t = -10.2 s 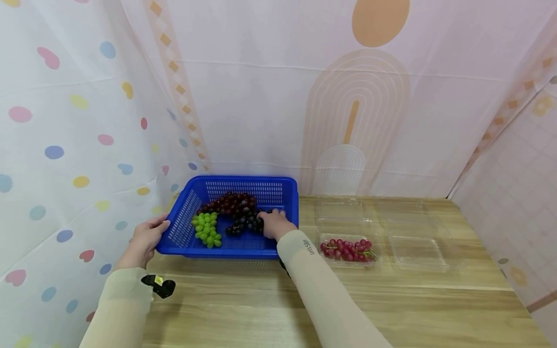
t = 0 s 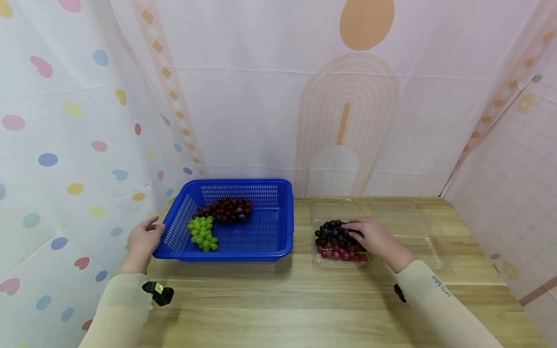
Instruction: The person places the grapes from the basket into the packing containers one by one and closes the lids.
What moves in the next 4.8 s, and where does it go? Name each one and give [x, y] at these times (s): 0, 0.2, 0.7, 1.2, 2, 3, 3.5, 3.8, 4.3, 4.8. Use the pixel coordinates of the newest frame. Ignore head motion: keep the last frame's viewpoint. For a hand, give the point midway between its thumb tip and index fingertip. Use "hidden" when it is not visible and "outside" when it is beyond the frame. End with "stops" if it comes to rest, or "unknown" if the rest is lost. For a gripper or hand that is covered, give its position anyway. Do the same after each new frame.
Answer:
left hand: [149, 218] [158, 204] [261, 209] [313, 239] [300, 235] [300, 239] stops
right hand: [332, 229] [332, 230] [333, 230] [333, 230] [323, 228] [338, 225] [344, 232] [345, 225] [348, 208] [349, 202]

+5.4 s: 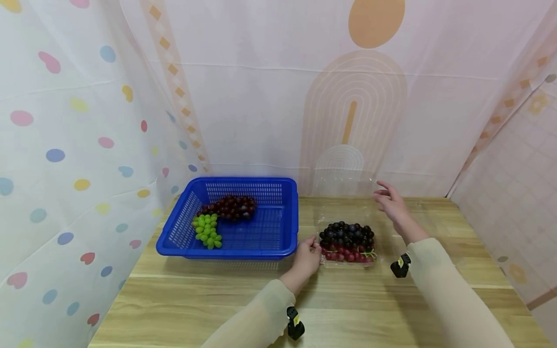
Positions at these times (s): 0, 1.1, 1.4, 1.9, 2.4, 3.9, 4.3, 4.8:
right hand: [363, 187] [373, 224] [372, 236] [368, 255] [365, 260] [369, 231] [364, 230] [363, 231]

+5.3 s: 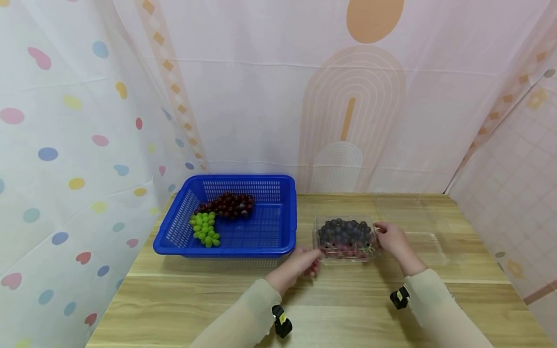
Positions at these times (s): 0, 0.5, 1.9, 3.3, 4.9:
left hand: [308, 258] [310, 256] [293, 248] [154, 217] unknown
right hand: [362, 227] [362, 228] [362, 227] [311, 201] unknown

